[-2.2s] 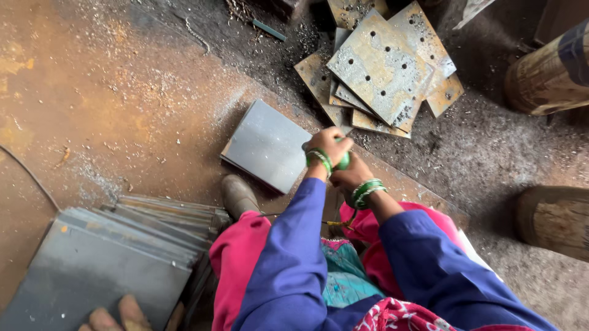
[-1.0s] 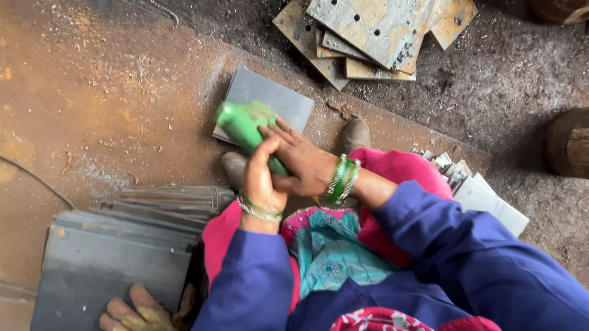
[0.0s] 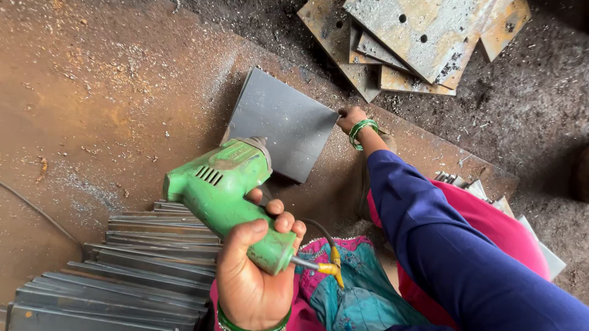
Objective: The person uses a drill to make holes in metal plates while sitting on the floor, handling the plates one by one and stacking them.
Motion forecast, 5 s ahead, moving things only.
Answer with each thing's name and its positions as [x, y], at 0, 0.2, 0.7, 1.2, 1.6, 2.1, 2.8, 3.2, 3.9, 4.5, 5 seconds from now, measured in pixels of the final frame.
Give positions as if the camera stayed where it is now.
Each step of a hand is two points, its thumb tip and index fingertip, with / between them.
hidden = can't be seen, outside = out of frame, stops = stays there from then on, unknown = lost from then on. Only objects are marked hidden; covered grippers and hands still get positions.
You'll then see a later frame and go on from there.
green electric drill: [225, 193] [231, 190] [224, 193] [229, 198] [224, 216] [201, 239] [176, 230] [178, 198] [157, 212] [171, 187] [156, 198]
square grey metal plate: [282, 124] [280, 125] [282, 145] [283, 147] [280, 136] [242, 119] [249, 110] [286, 124] outside [523, 231] [523, 231]
left hand: [261, 228]/[256, 194] [262, 227]/[260, 194] [262, 226]/[257, 195] [266, 234]/[261, 205] [263, 243]/[255, 220] [247, 257]/[236, 232] [232, 253]/[216, 221] [225, 200]/[217, 191] [184, 226]/[180, 210] [164, 198]/[168, 197] [159, 204]/[156, 192]
right hand: [341, 120]/[339, 112] [338, 122]/[338, 115] [333, 161]/[334, 159] [309, 175]/[302, 184] [317, 158]/[314, 159] [263, 120]/[268, 130] [257, 123]/[261, 128] [306, 122]/[305, 123] outside outside [561, 165]/[566, 139]

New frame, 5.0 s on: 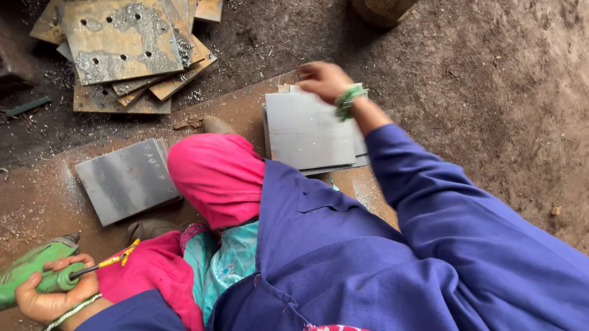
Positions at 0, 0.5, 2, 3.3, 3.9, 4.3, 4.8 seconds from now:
green electric drill: [37, 271] [72, 248] [75, 253] [158, 196] [168, 179] [175, 175] [177, 171]
left hand: [35, 273]/[41, 267] [97, 243]/[99, 237] [94, 262]/[100, 247] [196, 225]/[179, 214] [168, 163]/[172, 158] [167, 158]/[171, 153] [168, 157]/[171, 152]
right hand: [297, 85]/[299, 66] [188, 179]/[185, 165] [201, 155]/[188, 140] [175, 200]/[179, 202] [192, 191]/[193, 181] [198, 181]/[201, 180] [205, 173]/[208, 172]

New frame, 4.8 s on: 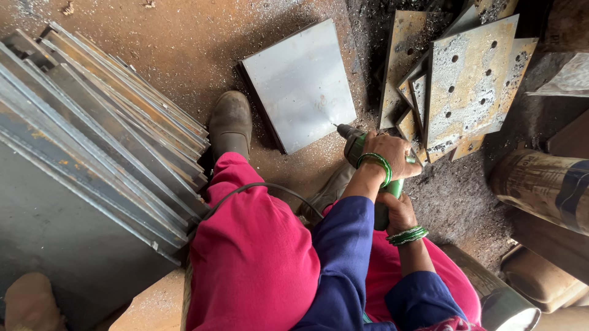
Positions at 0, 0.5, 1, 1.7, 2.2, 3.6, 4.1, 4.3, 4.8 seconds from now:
green electric drill: [368, 154] [368, 154] [366, 150] [356, 147] [365, 147] stops
left hand: [416, 171]/[405, 159] [417, 169]/[405, 158] [411, 167]/[402, 153] [400, 151]/[395, 142] [414, 157]/[403, 155] [417, 156]/[410, 150] [419, 156]/[409, 152] [418, 156]/[409, 152] [414, 153]/[408, 148]
right hand: [380, 195]/[375, 191] [381, 194]/[375, 188] [378, 183]/[371, 178] [365, 176]/[363, 173] [380, 179]/[376, 172] [383, 182]/[379, 179] stops

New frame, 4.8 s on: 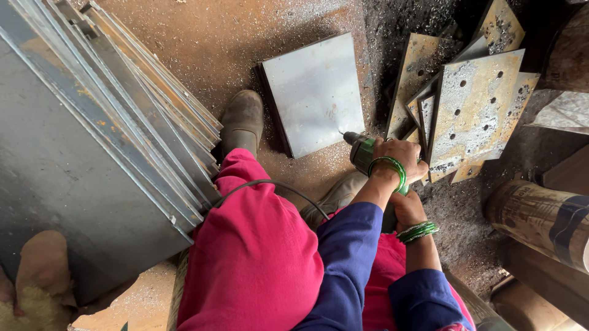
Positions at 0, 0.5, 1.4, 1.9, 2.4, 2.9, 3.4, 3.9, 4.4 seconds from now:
green electric drill: [373, 157] [373, 156] [374, 164] [357, 158] [471, 162] [390, 180] [384, 168] stops
left hand: [421, 166]/[415, 160] [422, 165]/[415, 158] [392, 147]/[386, 145] [368, 142]/[365, 141] [498, 152]/[495, 133] [433, 181]/[417, 172] [437, 189]/[427, 180] [436, 186]/[427, 179] [434, 184]/[426, 179]
right hand: [387, 192]/[383, 186] [386, 194]/[383, 189] [358, 179]/[358, 184] [345, 176]/[347, 178] [444, 185]/[450, 171] [383, 207]/[382, 199] [390, 207]/[386, 201] stops

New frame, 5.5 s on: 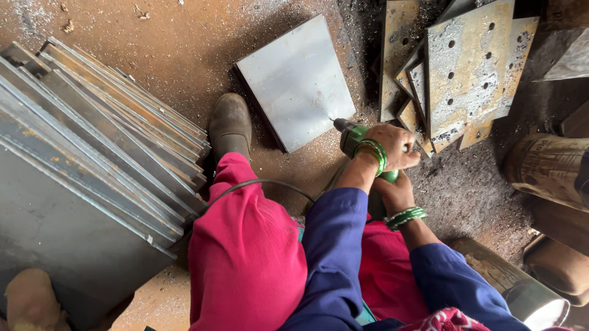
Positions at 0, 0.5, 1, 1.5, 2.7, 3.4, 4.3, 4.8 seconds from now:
left hand: [417, 158]/[406, 153] [400, 153]/[392, 143] [422, 139]/[410, 140] [419, 138]/[411, 129] stops
right hand: [372, 180]/[379, 169] [361, 174]/[370, 159] [385, 171]/[385, 161] [388, 171]/[385, 167] stops

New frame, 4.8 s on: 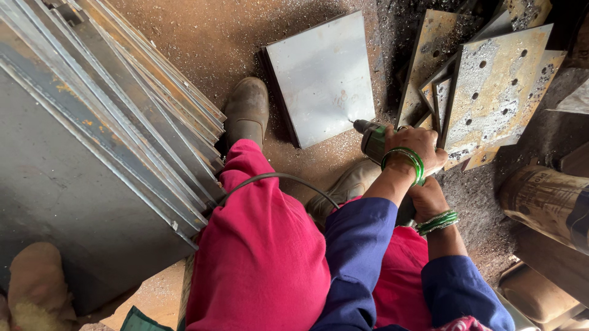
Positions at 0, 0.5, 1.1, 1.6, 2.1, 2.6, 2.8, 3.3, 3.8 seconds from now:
green electric drill: [383, 146] [381, 146] [371, 145] [377, 146] [375, 145] [364, 141] [362, 145] [370, 154] [364, 151]
left hand: [440, 152]/[430, 143] [438, 152]/[429, 143] [424, 159]/[411, 153] [432, 152]/[422, 146] [430, 152]/[422, 145] [415, 154]/[408, 149] [402, 150]/[394, 146] [393, 139]/[387, 139] [385, 133]/[381, 133]
right hand: [401, 184]/[398, 177] [399, 184]/[396, 177] [380, 176]/[381, 170] [394, 178]/[392, 170] [392, 178]/[390, 172] [371, 173]/[376, 167] [362, 167]/[368, 162] [350, 166]/[368, 157] [346, 160]/[366, 151]

